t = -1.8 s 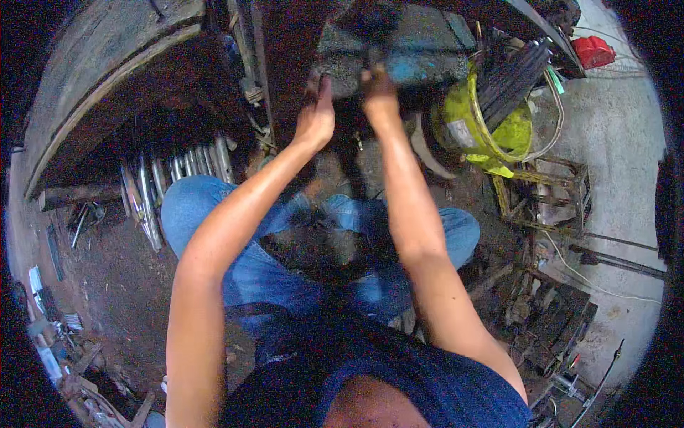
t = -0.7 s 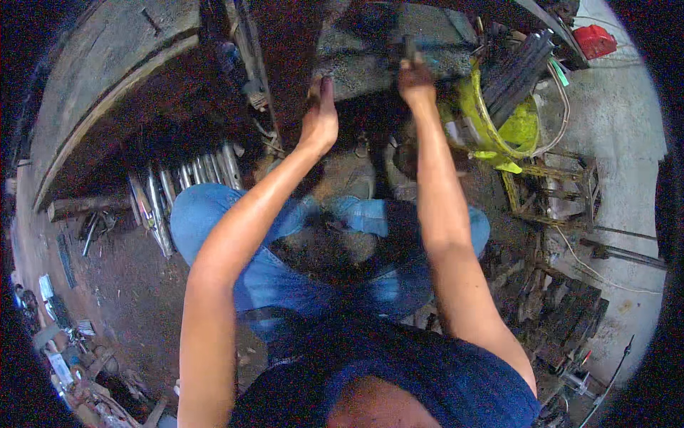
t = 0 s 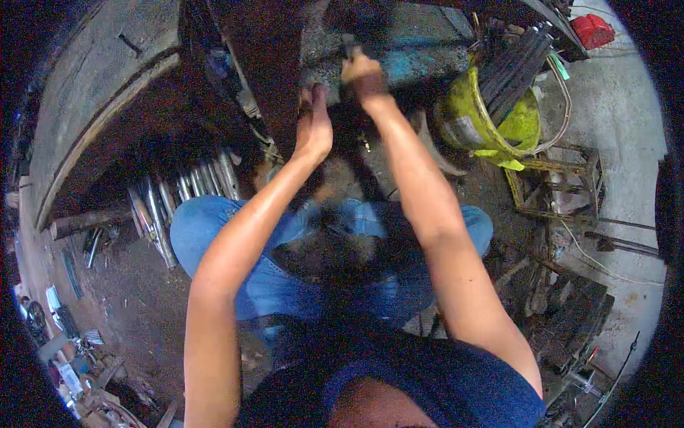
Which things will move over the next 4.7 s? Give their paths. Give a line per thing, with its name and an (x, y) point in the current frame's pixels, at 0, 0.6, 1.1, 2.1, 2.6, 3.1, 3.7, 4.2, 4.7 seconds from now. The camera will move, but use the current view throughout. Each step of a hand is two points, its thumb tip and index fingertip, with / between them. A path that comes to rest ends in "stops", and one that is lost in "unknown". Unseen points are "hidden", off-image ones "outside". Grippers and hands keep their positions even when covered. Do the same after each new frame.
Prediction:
flat metal scraper bar: (351, 50) (405, 37) (402, 37) (360, 39) (348, 39) (352, 38) (354, 36) (345, 37) (346, 38)
left hand: (326, 95)/(316, 85) (321, 108)/(313, 88) (325, 98)/(311, 87) (320, 112)/(316, 88) (326, 106)/(312, 95) (320, 115)/(318, 91) (324, 109)/(317, 91) (319, 114)/(313, 90) (319, 111)/(312, 91)
right hand: (346, 62)/(353, 58) (394, 41)/(402, 42) (396, 40)/(404, 47) (352, 47)/(359, 52) (343, 50)/(349, 55) (349, 44)/(355, 44) (353, 34)/(353, 25) (344, 35)/(339, 32) (345, 43)/(339, 30)

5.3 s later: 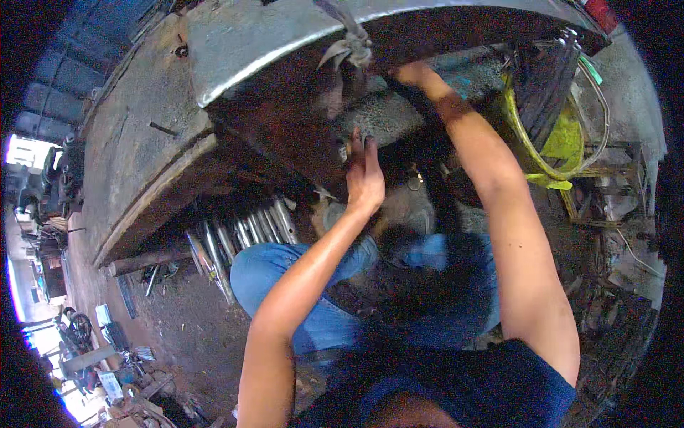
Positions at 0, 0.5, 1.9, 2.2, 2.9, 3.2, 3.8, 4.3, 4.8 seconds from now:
flat metal scraper bar: (390, 73) (381, 78) (378, 77) (371, 79) (387, 71) (379, 78) (389, 70) (380, 73) (366, 81)
right hand: (376, 65)/(371, 45) (377, 76)/(371, 62) (386, 91)/(382, 78) (374, 77)/(377, 75) (386, 70)/(390, 64) (387, 88)/(387, 77) (387, 66)/(390, 56) (379, 72)/(379, 62) (364, 81)/(367, 78)

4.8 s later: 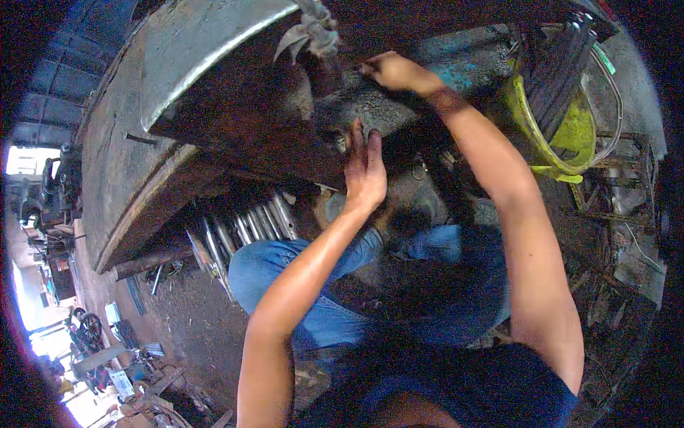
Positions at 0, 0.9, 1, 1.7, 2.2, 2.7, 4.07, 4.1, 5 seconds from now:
flat metal scraper bar: (364, 68) (364, 66) (340, 78) (324, 72) (386, 53) (428, 80) (475, 99) (477, 100) (514, 271)
left hand: (377, 142)/(358, 125) (374, 139)/(356, 121) (374, 141)/(356, 124) (369, 143)/(358, 123) (368, 146)/(363, 121) (386, 142)/(376, 117) (386, 131)/(362, 113) (386, 131)/(363, 112) (493, 167)/(484, 132)
right hand: (362, 68)/(365, 65) (339, 60)/(335, 45) (342, 84)/(336, 72) (322, 80)/(319, 71) (392, 66)/(391, 57) (421, 78)/(429, 65) (474, 82)/(466, 94) (475, 82)/(469, 95) (519, 272)/(521, 261)

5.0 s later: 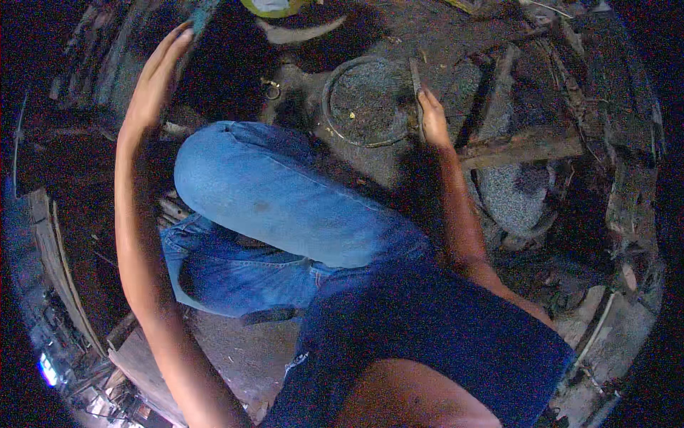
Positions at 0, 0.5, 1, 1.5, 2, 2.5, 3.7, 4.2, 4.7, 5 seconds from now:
flat metal scraper bar: (418, 96) (418, 114) (405, 135) (405, 126) (409, 111) (408, 112) (399, 116) (396, 117) (410, 115) (404, 126)
left hand: (172, 38)/(179, 25) (389, 65)/(385, 44) (357, 95)/(349, 73) (366, 103)/(359, 84) (364, 106)/(359, 91) (371, 109)/(366, 90) (377, 102)/(369, 86) (375, 101)/(368, 95) (370, 103)/(364, 96) (371, 108)/(366, 94)
right hand: (420, 92)/(419, 83) (413, 119)/(422, 109) (400, 144)/(409, 137) (402, 137)/(413, 123) (419, 108)/(405, 115) (416, 111)/(404, 118) (405, 115)/(393, 123) (402, 115)/(388, 124) (413, 117)/(407, 119) (402, 138)/(408, 131)

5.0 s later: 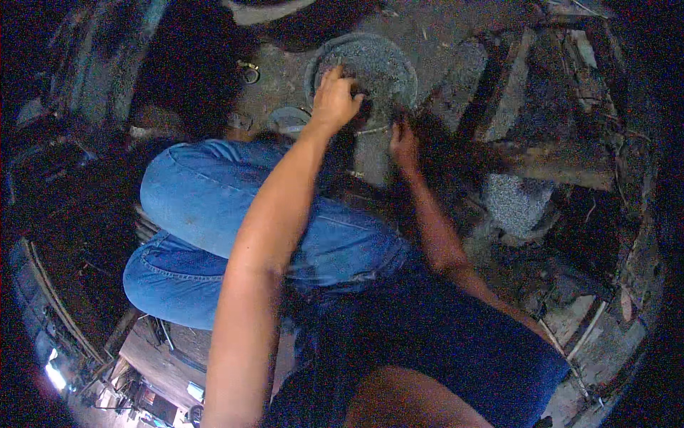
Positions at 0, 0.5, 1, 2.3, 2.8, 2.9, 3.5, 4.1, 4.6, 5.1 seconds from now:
flat metal scraper bar: (399, 112) (406, 78) outside (143, 4) stops
small dark round magnet: (356, 90) (356, 45) (115, 76) (122, 72) (116, 92) (116, 92) (122, 64) (123, 83) stops
left hand: (360, 94)/(354, 78) (361, 54)/(352, 38) (123, 64)/(114, 62) (157, 101)/(123, 108) (156, 95)/(118, 110) (157, 95)/(121, 110) (150, 98)/(120, 101) (142, 97)/(125, 101) stops
right hand: (396, 127)/(404, 118) (405, 82)/(403, 82) outside (125, 77)/(113, 72) (123, 89)/(116, 90) (123, 87)/(116, 88) (131, 63)/(112, 65) (131, 84)/(116, 83) (134, 88)/(116, 89) (130, 84)/(123, 86)

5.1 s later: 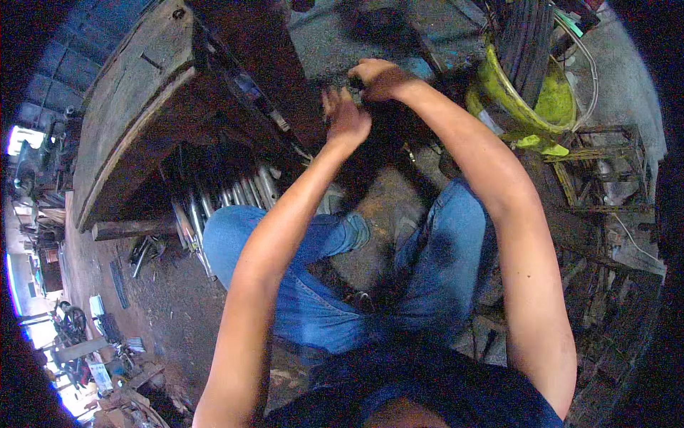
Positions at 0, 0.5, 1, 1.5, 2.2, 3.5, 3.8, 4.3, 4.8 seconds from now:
small dark round magnet: (357, 82) (361, 78) (381, 54) (385, 51) (472, 219) hidden hidden (389, 75) (369, 78)
right hand: (363, 88)/(354, 80) (366, 91)/(359, 73) (376, 49)/(373, 47) (379, 45)/(376, 45) (476, 212)/(477, 206) (445, 223)/(453, 218) (453, 227)/(462, 221) (389, 81)/(389, 65) (364, 71)/(371, 64)

